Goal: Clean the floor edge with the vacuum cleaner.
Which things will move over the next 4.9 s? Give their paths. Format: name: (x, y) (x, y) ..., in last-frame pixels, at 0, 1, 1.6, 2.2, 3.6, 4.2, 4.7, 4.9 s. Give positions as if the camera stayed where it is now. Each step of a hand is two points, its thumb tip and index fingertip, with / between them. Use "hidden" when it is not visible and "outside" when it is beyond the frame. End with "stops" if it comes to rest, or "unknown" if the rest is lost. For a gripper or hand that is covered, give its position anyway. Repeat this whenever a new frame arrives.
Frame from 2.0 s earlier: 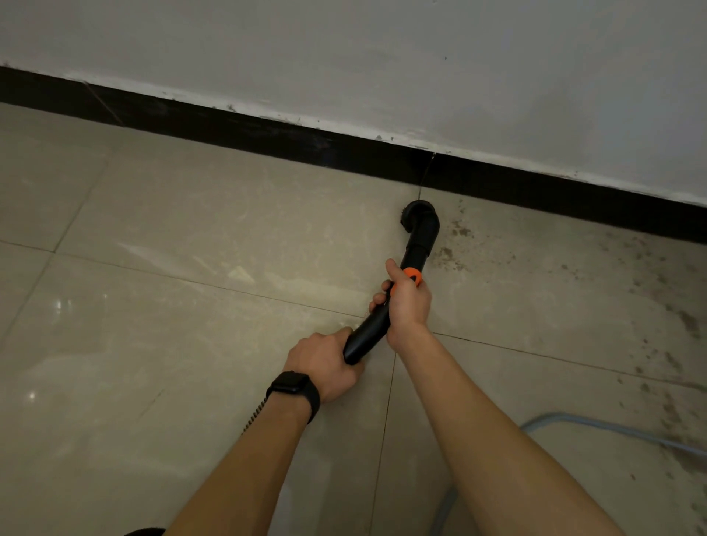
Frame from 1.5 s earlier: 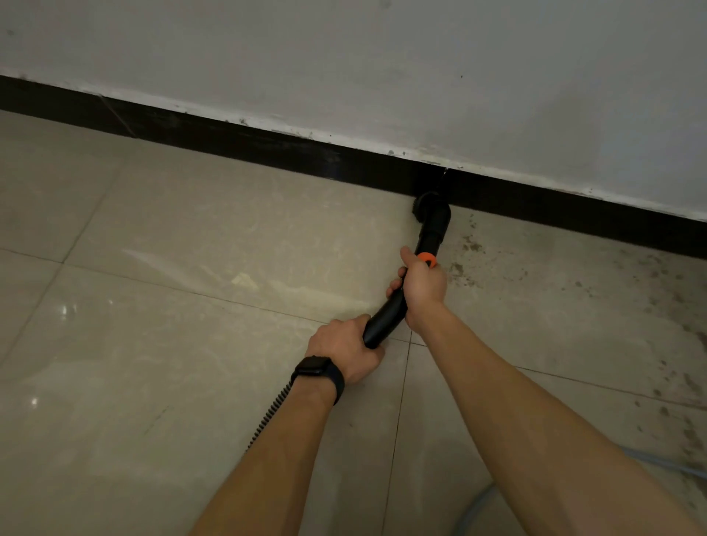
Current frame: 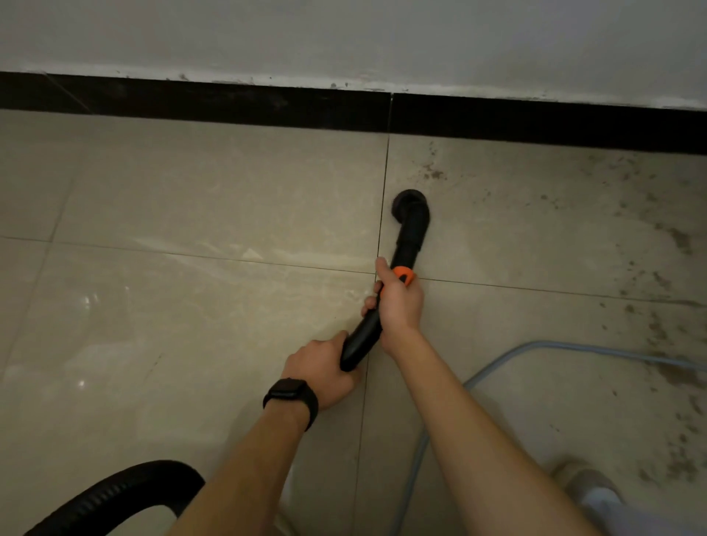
black vacuum hose wand with orange ring and round brush nozzle: (400, 280) (439, 293) (397, 273) (408, 234) (403, 281) (430, 249) (432, 217) (429, 204)
left hand: (357, 364)/(349, 352) (367, 369)/(370, 352) (346, 358)/(342, 344) (359, 316)/(361, 302) (364, 357)/(353, 318) (379, 322)/(376, 295) (384, 287)/(381, 262) (383, 276)/(378, 252)
right hand: (375, 262)/(383, 276) (415, 273)/(419, 290) (372, 256)/(376, 269) (383, 222)/(388, 234) (387, 261)/(388, 281) (420, 225)/(413, 246) (423, 197)/(414, 217) (420, 184)/(411, 205)

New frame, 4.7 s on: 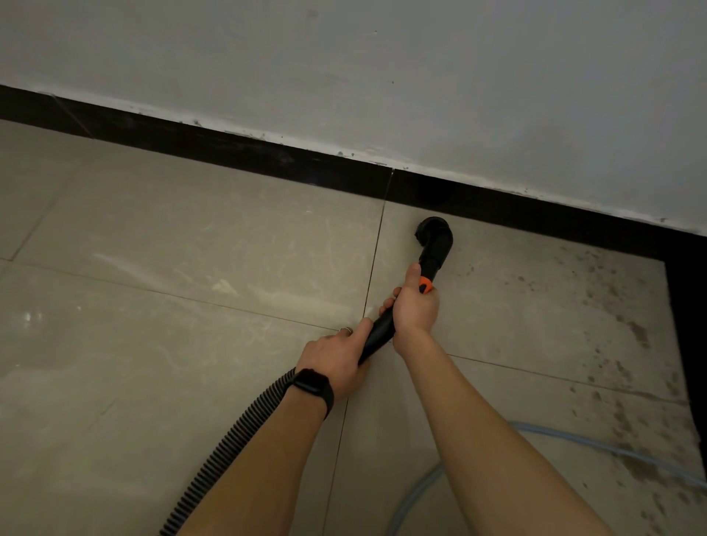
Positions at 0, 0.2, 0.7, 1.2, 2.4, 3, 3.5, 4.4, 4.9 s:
black vacuum hose wand with orange ring and round brush nozzle: (421, 287) (419, 274) (352, 261) (402, 351) (446, 338) (452, 306) (429, 268) (491, 349) (488, 317)
left hand: (368, 352)/(367, 325) (367, 340)/(365, 315) (321, 338)/(314, 315) (335, 416)/(336, 383) (379, 400)/(381, 368) (392, 368)/(393, 338) (384, 337)/(380, 310) (418, 399)/(424, 368) (423, 372)/(426, 343)
right hand: (414, 266)/(403, 283) (412, 254)/(401, 272) (341, 240)/(341, 260) (399, 326)/(390, 344) (435, 314)/(424, 331) (436, 286)/(428, 302) (416, 249)/(408, 265) (481, 323)/(467, 338) (474, 295)/(463, 309)

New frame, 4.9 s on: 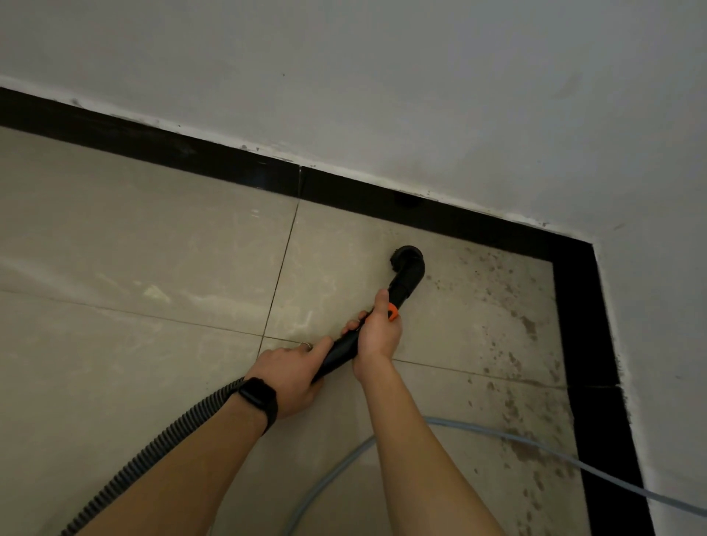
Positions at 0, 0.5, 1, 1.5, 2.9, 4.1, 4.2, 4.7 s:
black vacuum hose wand with orange ring and round brush nozzle: (388, 313) (387, 288) (349, 299) (393, 339) (429, 305) (416, 311) (415, 304) (429, 290)
left hand: (323, 371)/(328, 341) (331, 348)/(334, 322) (289, 368)/(292, 337) (329, 391)/(335, 358) (375, 360)/(378, 331) (351, 338)/(363, 311) (354, 334)/(365, 306) (368, 321)/(378, 292)
right hand: (376, 292)/(367, 306) (374, 270)/(367, 287) (340, 280)/(331, 297) (382, 314)/(379, 338) (414, 287)/(417, 298) (416, 288)/(406, 302) (414, 278)/(401, 297) (422, 269)/(409, 282)

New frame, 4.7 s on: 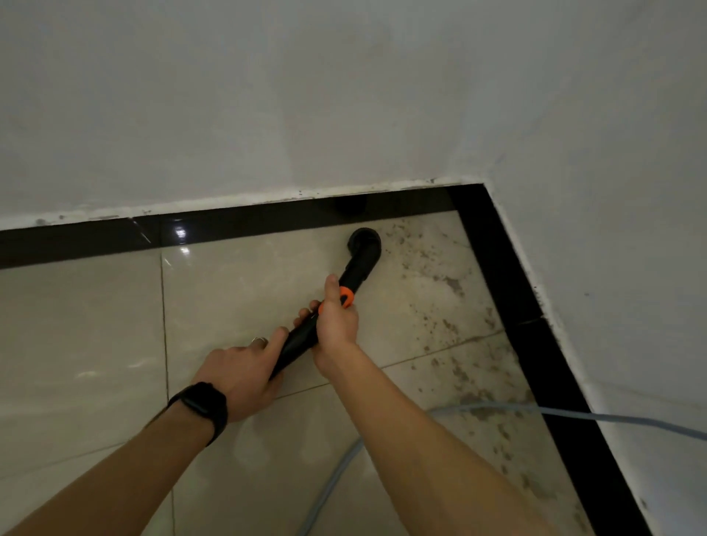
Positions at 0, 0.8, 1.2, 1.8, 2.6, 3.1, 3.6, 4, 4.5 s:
black vacuum hose wand with orange ring and round brush nozzle: (341, 297) (369, 274) (404, 264) (434, 272) (420, 257) (362, 273) (346, 310) (366, 302) (396, 292)
left hand: (286, 361)/(287, 324) (315, 331)/(320, 299) (350, 312)/(358, 282) (368, 299)/(383, 275) (363, 293)/(377, 261) (305, 326)/(311, 294) (276, 363)/(285, 331) (300, 352)/(307, 324) (331, 340)/(338, 314)
right hand: (326, 279)/(320, 294) (358, 256)/(347, 276) (396, 247)/(383, 268) (429, 254)/(410, 270) (414, 242)/(399, 258) (349, 255)/(339, 271) (337, 289)/(326, 302) (359, 280)/(344, 296) (391, 272)/(371, 289)

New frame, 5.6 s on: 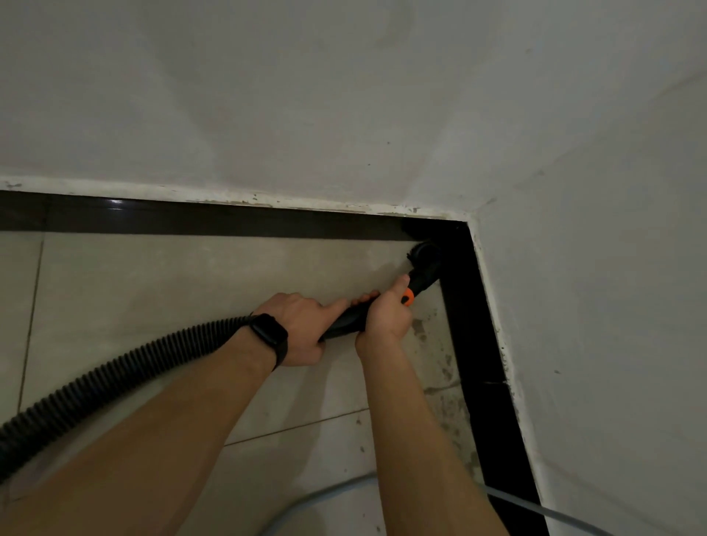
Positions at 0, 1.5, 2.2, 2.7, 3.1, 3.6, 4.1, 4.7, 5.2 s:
black vacuum hose wand with orange ring and round brush nozzle: (402, 296) (292, 382) (324, 363) (360, 363) (394, 367) (409, 357) (403, 292) (356, 320) (303, 394)
left hand: (326, 330)/(342, 302) (184, 442)/(195, 407) (229, 419)/(241, 381) (269, 411)/(284, 373) (306, 405)/(321, 371) (323, 391)/(340, 360) (328, 337)/(342, 309) (272, 379)/(282, 349) (191, 455)/(204, 423)
right hand: (399, 275)/(373, 293) (278, 353)/(266, 367) (314, 336)/(300, 349) (348, 335)/(331, 349) (385, 341)/(369, 356) (400, 332)/(382, 345) (392, 271)/(378, 287) (346, 295)/(330, 311) (297, 367)/(280, 383)

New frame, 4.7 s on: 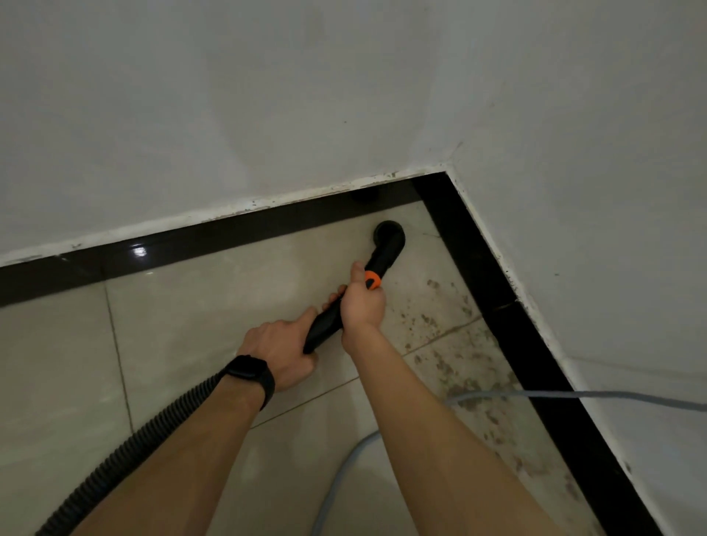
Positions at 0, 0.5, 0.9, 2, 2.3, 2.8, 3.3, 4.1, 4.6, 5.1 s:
black vacuum hose wand with orange ring and round brush nozzle: (368, 283) (339, 352) (332, 392) (405, 355) (419, 346) (440, 359) (419, 301) (317, 362) (329, 443) (319, 398)
left hand: (311, 349)/(313, 323) (263, 419)/(266, 393) (249, 453)/(250, 430) (334, 411)/(339, 378) (349, 396)/(354, 367) (363, 391)/(375, 361) (351, 348)/(359, 323) (238, 420)/(228, 402) (237, 502)/(233, 478) (238, 463)/(231, 439)
right hand: (354, 264)/(345, 282) (328, 332)/(318, 349) (327, 366)/(315, 385) (394, 331)/(379, 346) (410, 323)/(393, 338) (429, 336)/(414, 347) (407, 282)/(396, 295) (305, 339)/(310, 355) (315, 417)/(325, 434) (302, 377)/(317, 389)

